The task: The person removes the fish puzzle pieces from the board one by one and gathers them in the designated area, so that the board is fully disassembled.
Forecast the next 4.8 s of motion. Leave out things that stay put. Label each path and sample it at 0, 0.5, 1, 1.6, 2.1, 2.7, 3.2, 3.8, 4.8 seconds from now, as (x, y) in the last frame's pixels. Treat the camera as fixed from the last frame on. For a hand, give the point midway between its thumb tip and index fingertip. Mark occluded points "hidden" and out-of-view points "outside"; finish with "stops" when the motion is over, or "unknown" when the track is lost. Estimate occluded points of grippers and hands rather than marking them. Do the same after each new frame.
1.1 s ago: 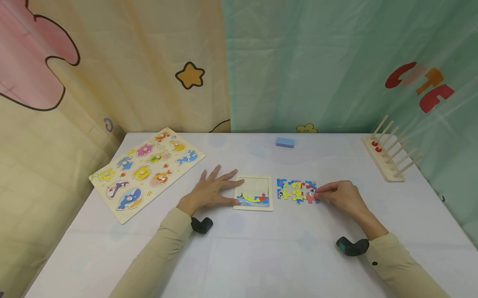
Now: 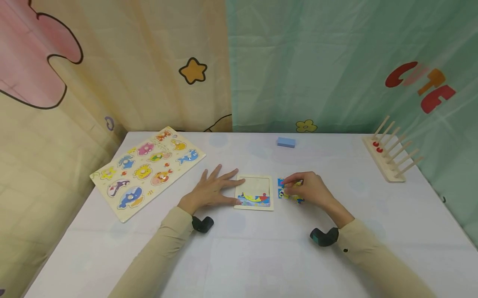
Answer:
blue corner jigsaw piece: (243, 199) (243, 199) (243, 200) (243, 199) (242, 200) (250, 200) (269, 206) (284, 210) (283, 212)
right hand: (284, 189) (244, 197) (244, 201) (244, 200) (241, 198) (250, 194) (272, 200) (285, 204) (282, 203)

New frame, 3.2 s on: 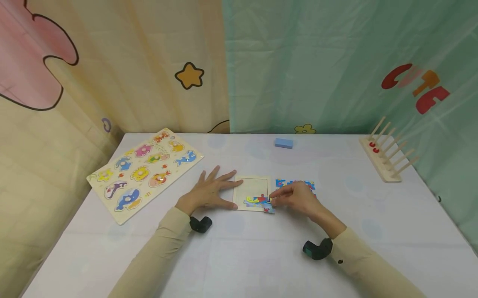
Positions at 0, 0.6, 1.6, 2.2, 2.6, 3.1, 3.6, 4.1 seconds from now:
blue corner jigsaw piece: (267, 207) (282, 211) stops
right hand: (270, 201) (283, 205) (280, 203) (255, 205) (255, 207) (255, 207) (255, 203) (257, 201)

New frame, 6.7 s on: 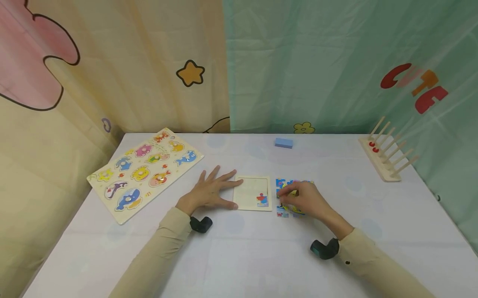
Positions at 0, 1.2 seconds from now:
right hand: (279, 199) (263, 197)

